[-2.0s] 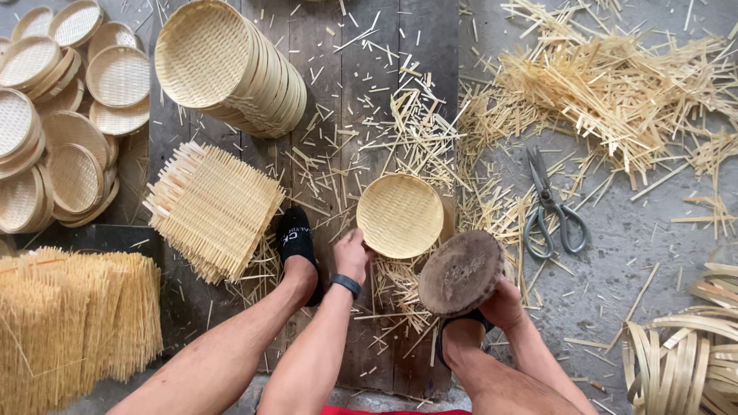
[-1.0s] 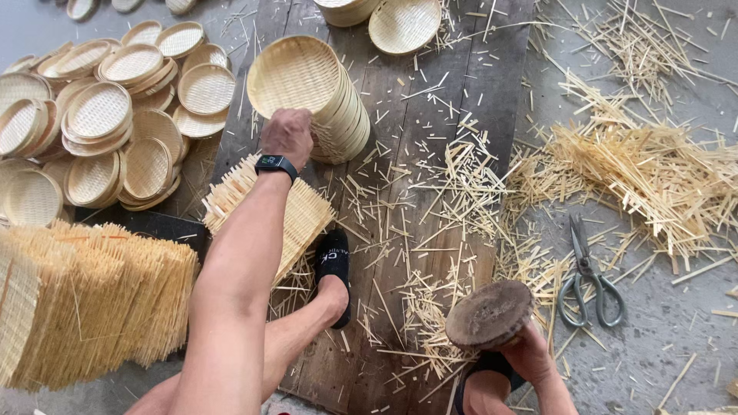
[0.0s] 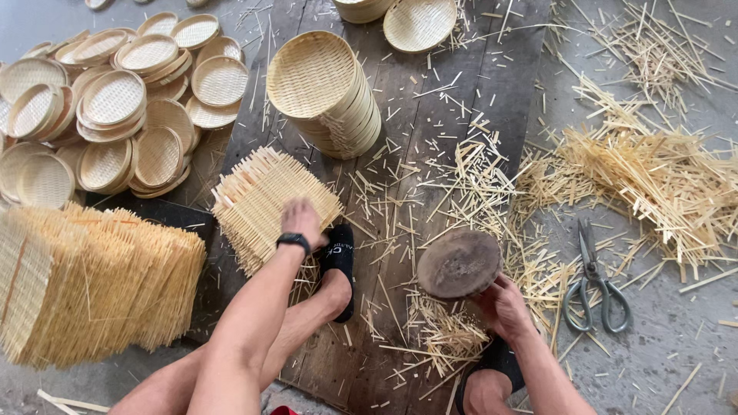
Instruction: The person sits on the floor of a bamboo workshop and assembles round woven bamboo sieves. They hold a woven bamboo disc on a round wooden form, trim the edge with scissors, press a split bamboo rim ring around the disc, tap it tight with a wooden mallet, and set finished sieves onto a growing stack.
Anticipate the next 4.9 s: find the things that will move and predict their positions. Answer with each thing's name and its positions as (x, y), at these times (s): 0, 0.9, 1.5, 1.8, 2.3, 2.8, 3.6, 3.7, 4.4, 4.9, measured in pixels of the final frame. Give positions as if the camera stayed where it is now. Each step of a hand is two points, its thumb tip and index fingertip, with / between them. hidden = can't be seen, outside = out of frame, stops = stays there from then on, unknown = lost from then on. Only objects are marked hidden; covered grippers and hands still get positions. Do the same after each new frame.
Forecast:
round wooden form: (459, 265) (451, 250) hidden hidden hidden hidden hidden hidden hidden hidden
woven bamboo mat: (279, 207) (269, 189) (454, 258) (451, 254) (437, 252) (448, 256) stops
bunch of bamboo rim rings: hidden hidden hidden hidden hidden outside (722, 319) (706, 330) (665, 321) (654, 318)
left hand: (325, 239)/(304, 193) (262, 208)/(269, 203) (436, 305)/(445, 294) (409, 251)/(387, 230) (389, 247)/(382, 234) (349, 222)/(332, 208) (341, 226)/(326, 213) (337, 227)/(322, 213) (341, 216)/(325, 204) (345, 214)/(329, 201)
right hand: (483, 277)/(477, 269) (491, 306)/(481, 303) (497, 270)/(491, 264) (485, 271)/(489, 266) (478, 266)/(494, 259) outside (614, 313)/(635, 320) (623, 313)/(638, 322) (644, 365)/(654, 359) (640, 368)/(631, 337)

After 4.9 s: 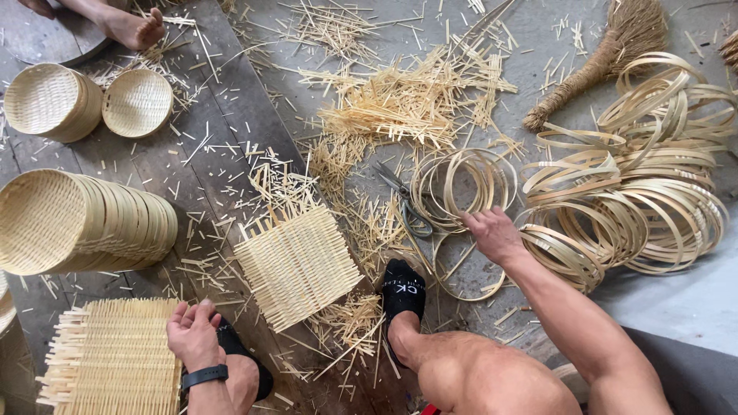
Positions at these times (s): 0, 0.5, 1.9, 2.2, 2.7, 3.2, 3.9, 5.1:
split bamboo rim ring: (475, 190) (356, 233) (320, 273) (304, 250) (320, 258) (317, 258) (322, 256) (323, 267)
left hand: (206, 303)/(184, 304) (288, 219)/(285, 205) (258, 236)/(258, 255) (247, 252)/(253, 248) (284, 273)/(278, 270) (284, 270)/(275, 267) (290, 269)/(284, 269) (303, 232)/(304, 231)
right hand: (480, 227)/(463, 213) (420, 241)/(408, 236) (328, 203)/(358, 216) (342, 217)/(337, 216) (350, 237)/(352, 230) (348, 235)/(350, 230) (347, 231)/(352, 224) (308, 234)/(297, 221)

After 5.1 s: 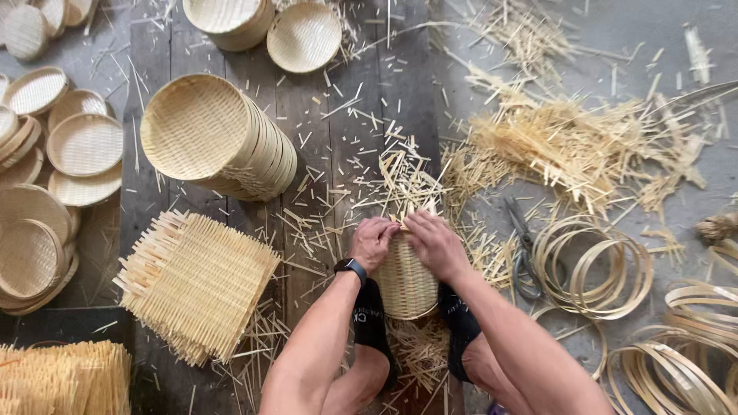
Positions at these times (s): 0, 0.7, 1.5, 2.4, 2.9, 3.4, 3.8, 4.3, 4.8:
woven bamboo mat: (406, 272) (403, 270) (409, 262) (412, 258) (415, 259) (414, 261) (423, 263) (421, 266) (421, 276)
large metal scissors: (527, 248) (527, 248) (527, 249) (501, 279) (518, 280) (510, 279) (512, 281) (475, 264) (478, 262)
split bamboo rim ring: hidden hidden hidden (543, 267) (600, 264) hidden hidden hidden hidden
left hand: (396, 228)/(395, 227) (404, 248)/(393, 224) (426, 287)/(392, 249) (436, 280)/(398, 246) (431, 284)/(397, 247) (433, 284)/(399, 249) (428, 304)/(422, 255) (434, 297)/(424, 253) (425, 306)/(433, 263)
right hand: (410, 238)/(406, 221) (523, 239)/(524, 238) (522, 277)/(538, 256) (504, 298)/(526, 286) (567, 304)/(559, 300) (508, 295)/(536, 276) (519, 318)/(524, 310) (483, 275)/(505, 269) (497, 267)/(508, 264)

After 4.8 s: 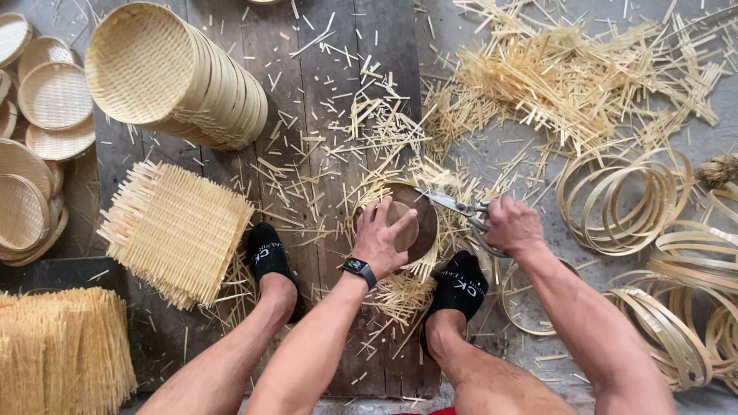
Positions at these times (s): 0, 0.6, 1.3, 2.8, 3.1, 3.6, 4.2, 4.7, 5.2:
round wooden form: (397, 222) (394, 226) (394, 229) (397, 234) (393, 233) (392, 234) (395, 236) (393, 238) (389, 239)
large metal scissors: (466, 211) (454, 211) (457, 212) (451, 212) (456, 215) (451, 214) (444, 209) stops
left hand: (406, 254)/(414, 211) (392, 256)/(414, 221) (403, 258)/(388, 202) (420, 250)/(384, 201) (416, 257)/(398, 204) (420, 254)/(396, 206) (418, 258)/(409, 210) (409, 272)/(417, 223) (400, 277)/(414, 231)
right hand: (485, 215)/(496, 212) (460, 230)/(489, 215) (480, 214)/(490, 211) (463, 222)/(479, 208) (469, 220)/(489, 215) (459, 230)/(480, 215) (469, 218)/(478, 212) (469, 212)/(476, 209) (475, 214)/(479, 212)

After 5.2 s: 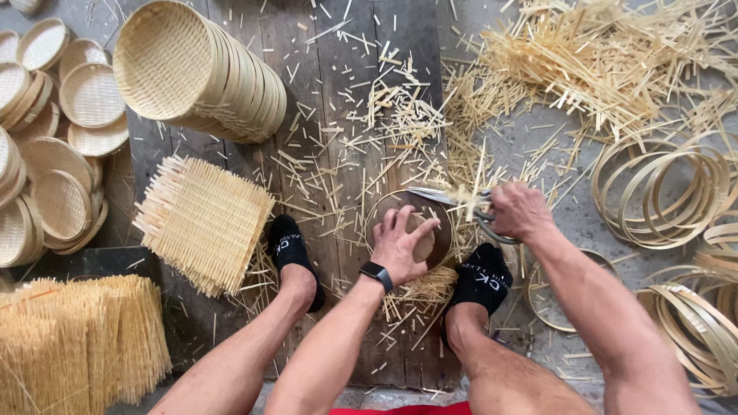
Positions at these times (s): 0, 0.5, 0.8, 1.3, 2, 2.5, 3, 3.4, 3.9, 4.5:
round wooden form: (409, 231) (412, 233) (412, 233) (414, 234) (419, 241) (417, 240) (414, 216) (412, 227) (460, 228) (470, 254)
woven bamboo mat: hidden hidden hidden hidden hidden hidden hidden hidden (399, 209) (381, 203)
large metal scissors: (467, 203) (469, 204) (468, 208) (532, 163) stops
split bamboo rim ring: (409, 231) (410, 233) (410, 233) (415, 233) (421, 240) (417, 240) (414, 217) (407, 223) (399, 209) (381, 203)
left hand: (421, 269)/(435, 223) (410, 273)/(441, 233) (411, 274)/(442, 233) (427, 226)/(397, 198) (412, 193)/(404, 191) (382, 228)/(377, 227) (398, 243)/(400, 241) (385, 231)/(386, 220) (366, 200)/(380, 201) (428, 211)/(413, 188)
right hand: (500, 205)/(504, 202) (483, 218)/(503, 210) (481, 224)/(505, 205) (517, 195)/(549, 176) (450, 224)/(456, 223) (451, 234)/(454, 231) (449, 237)/(445, 239) (440, 234)/(464, 201) (495, 223)/(467, 207) (506, 259)/(481, 247)

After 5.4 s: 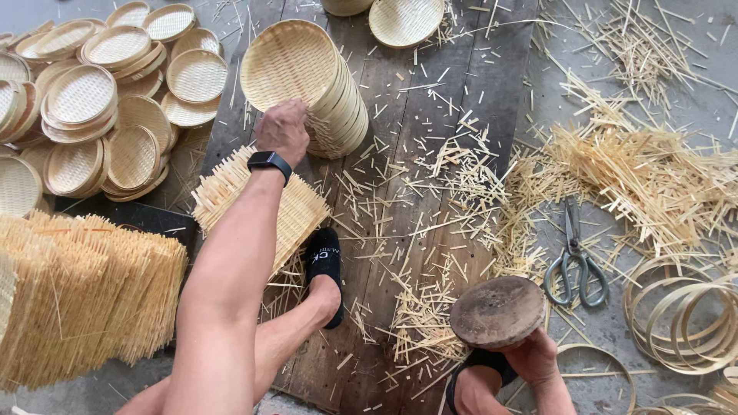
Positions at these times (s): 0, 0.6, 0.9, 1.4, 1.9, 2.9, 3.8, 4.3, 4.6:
round wooden form: (497, 312) (470, 274) (480, 269) (449, 256) (449, 256) hidden hidden hidden hidden
woven bamboo mat: (277, 213) (277, 213) (262, 206) (261, 206) (239, 190) (443, 261) stops
split bamboo rim ring: hidden hidden hidden hidden hidden hidden (690, 322) (639, 363) (519, 310)
left hand: (299, 112)/(305, 109) (328, 171)/(314, 136) (300, 248)/(281, 225) (297, 247)/(273, 218) (259, 194)/(258, 200) (397, 252)/(391, 244) (355, 234)/(343, 221) (368, 227)/(358, 212) (493, 256)/(498, 242)
right hand: (534, 325)/(508, 308) (494, 280)/(478, 270) (520, 291)/(504, 283) (476, 299)/(465, 296) (488, 300)/(482, 290) (475, 268)/(484, 268) (674, 334)/(703, 343) (656, 353)/(661, 358) (588, 317)/(595, 325)

